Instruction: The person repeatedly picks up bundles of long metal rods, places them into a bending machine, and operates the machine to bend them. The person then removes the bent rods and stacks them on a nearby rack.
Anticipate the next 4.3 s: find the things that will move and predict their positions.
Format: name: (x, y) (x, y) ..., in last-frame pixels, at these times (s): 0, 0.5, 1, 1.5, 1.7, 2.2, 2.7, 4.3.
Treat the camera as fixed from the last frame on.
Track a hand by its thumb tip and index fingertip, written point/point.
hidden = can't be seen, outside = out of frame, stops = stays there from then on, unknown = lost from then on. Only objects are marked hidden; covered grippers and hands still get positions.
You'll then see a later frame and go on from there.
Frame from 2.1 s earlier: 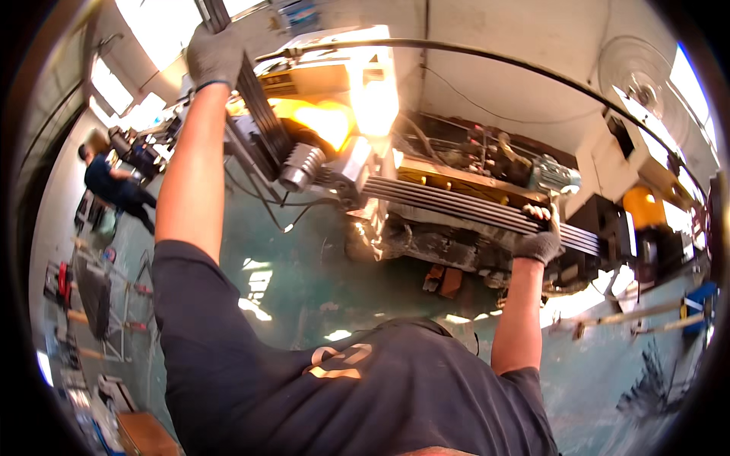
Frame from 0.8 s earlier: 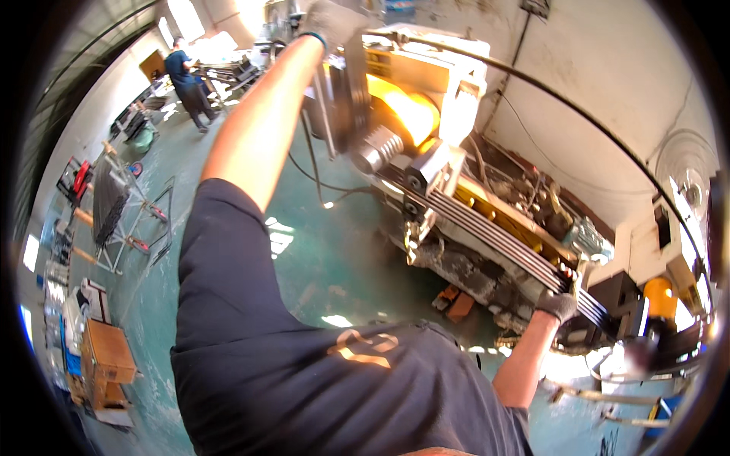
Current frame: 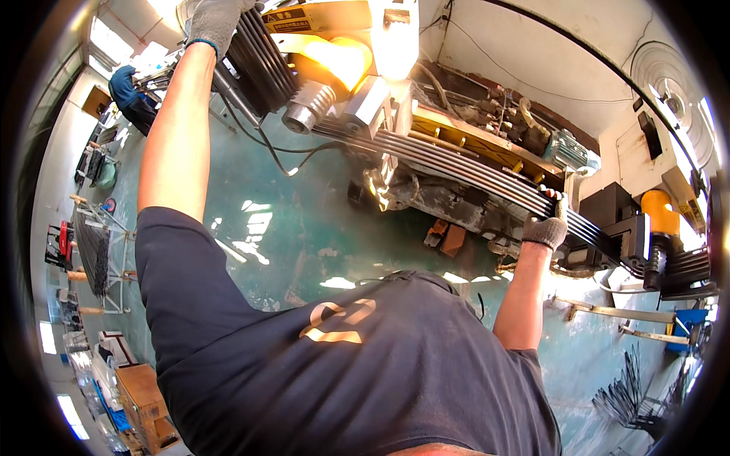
bundle of bent black metal rods: (485, 179) (500, 190) (513, 286) (485, 453) outside outside outside hidden
left hand: outside (235, 16)/(231, 13) (271, 44)/(280, 35) (424, 153)/(434, 137) (497, 263)/(500, 233) (603, 398)/(605, 391) outside outside
right hand: (564, 195)/(558, 194) (553, 198)/(555, 198) (552, 288)/(544, 282) (507, 452)/(507, 445) outside outside outside unknown

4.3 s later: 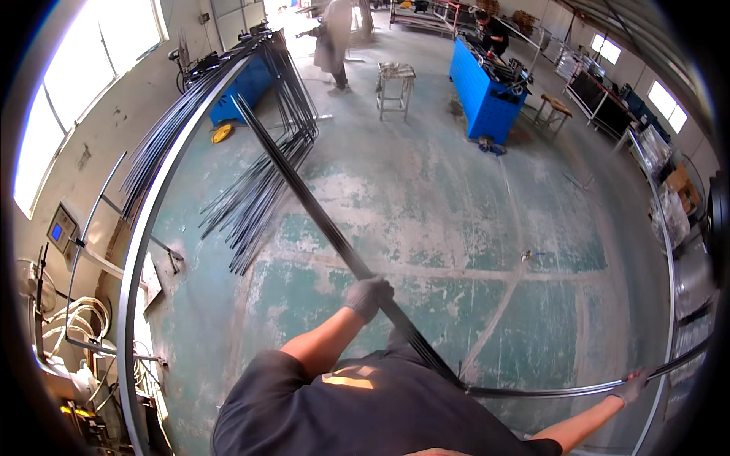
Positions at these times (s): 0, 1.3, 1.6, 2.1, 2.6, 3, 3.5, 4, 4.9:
bundle of bent black metal rods: (595, 389) (322, 80) (281, 90) (274, 74) hidden hidden hidden hidden hidden
left hand: (383, 277)/(382, 279) (243, 214)/(245, 212) (245, 166)/(244, 169) (259, 204)/(258, 213) (274, 204)/(272, 211) (318, 282)/(319, 289) (337, 353)/(339, 355) (338, 453)/(340, 453) outside
right hand: (654, 363)/(644, 368) (315, 51)/(318, 59) (272, 84)/(277, 87) (269, 74)/(274, 75) (287, 171)/(288, 164) (274, 196)/(278, 195) (275, 287)/(278, 282) outside/(240, 453) outside

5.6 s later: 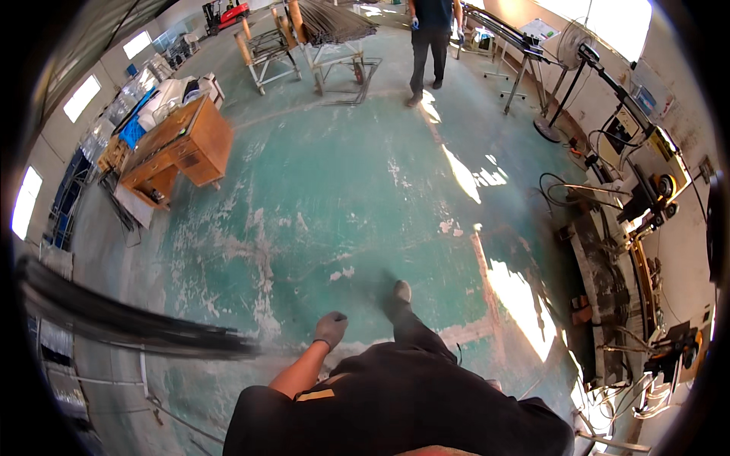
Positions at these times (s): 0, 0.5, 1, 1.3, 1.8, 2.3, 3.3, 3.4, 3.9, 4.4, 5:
left hand: (346, 319)/(344, 317) (338, 223)/(337, 226) (295, 145)/(295, 148) (293, 146)/(292, 150) (302, 95)/(301, 98) (302, 64)/(303, 67) (316, 31)/(312, 33) stops
right hand: (476, 383)/(477, 385) (398, 158)/(404, 162) (377, 140)/(382, 145) (354, 98)/(359, 102) (324, 32)/(330, 32) (313, 31)/(324, 28) (315, 32)/(323, 34) (316, 33)/(323, 34) (320, 32)/(324, 34) (319, 26)/(318, 27) (321, 22)/(324, 24)

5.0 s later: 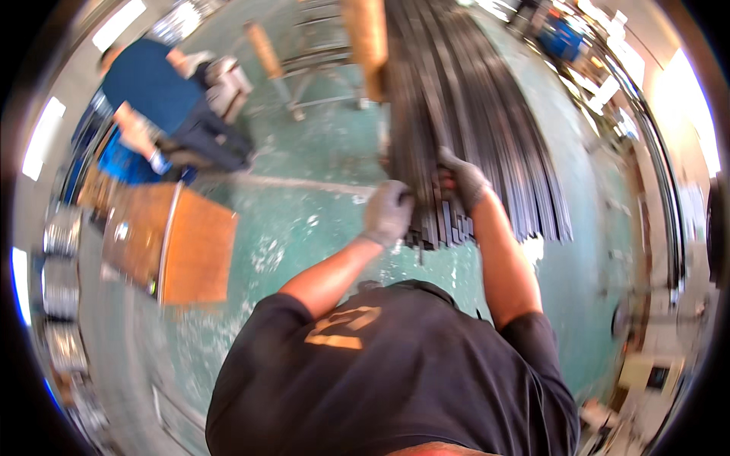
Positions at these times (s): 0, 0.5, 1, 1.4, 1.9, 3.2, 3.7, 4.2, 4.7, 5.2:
right hand: (442, 150)/(448, 167) (443, 175)/(449, 184) stops

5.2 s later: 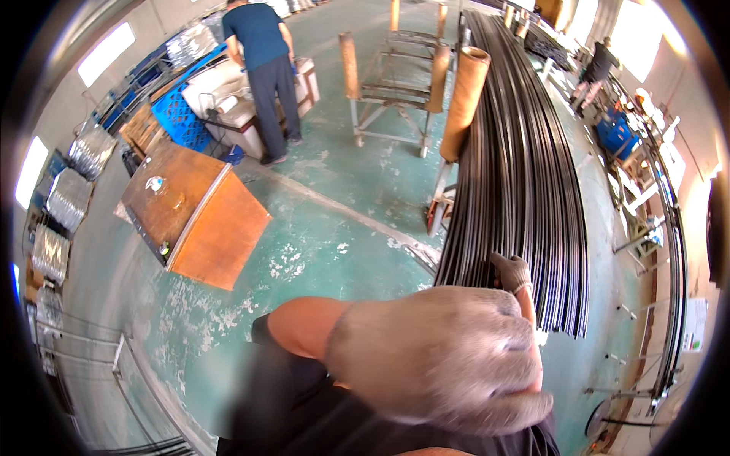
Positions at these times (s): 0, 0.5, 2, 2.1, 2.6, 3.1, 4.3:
left hand: (491, 411)/(547, 398) (448, 327)/(459, 315) (363, 329)/(364, 329) (363, 329)/(363, 328) (368, 334)/(364, 334) (337, 330)/(337, 332) (219, 198)/(219, 196)
right hand: (494, 254)/(499, 264) (491, 252)/(497, 262) (493, 250)/(496, 260) (494, 250)/(496, 260) (493, 251)/(496, 259) (491, 254)/(496, 266) (385, 189)/(395, 181)

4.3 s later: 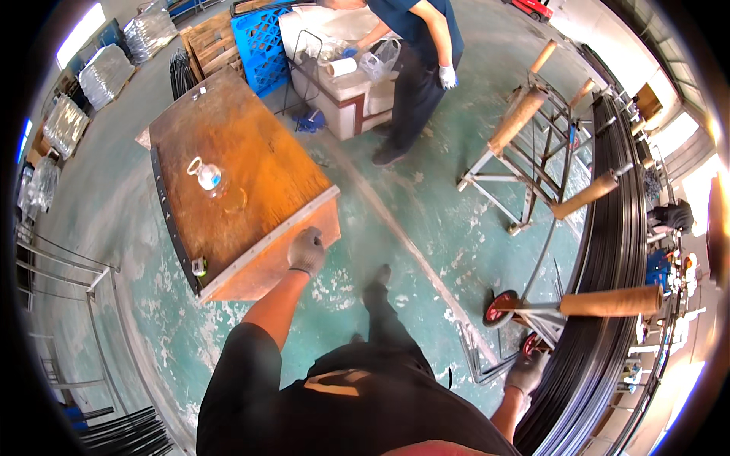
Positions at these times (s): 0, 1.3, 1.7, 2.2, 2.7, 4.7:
left hand: (319, 238)/(320, 233) (282, 183)/(276, 181) (286, 194)/(273, 182) (284, 184)/(272, 181) (283, 211)/(279, 208) unknown
right hand: (523, 357)/(534, 354) (304, 179)/(316, 174) (303, 177)/(316, 179) (306, 183)/(314, 182) (316, 187)/(325, 167) (304, 187)/(301, 180)

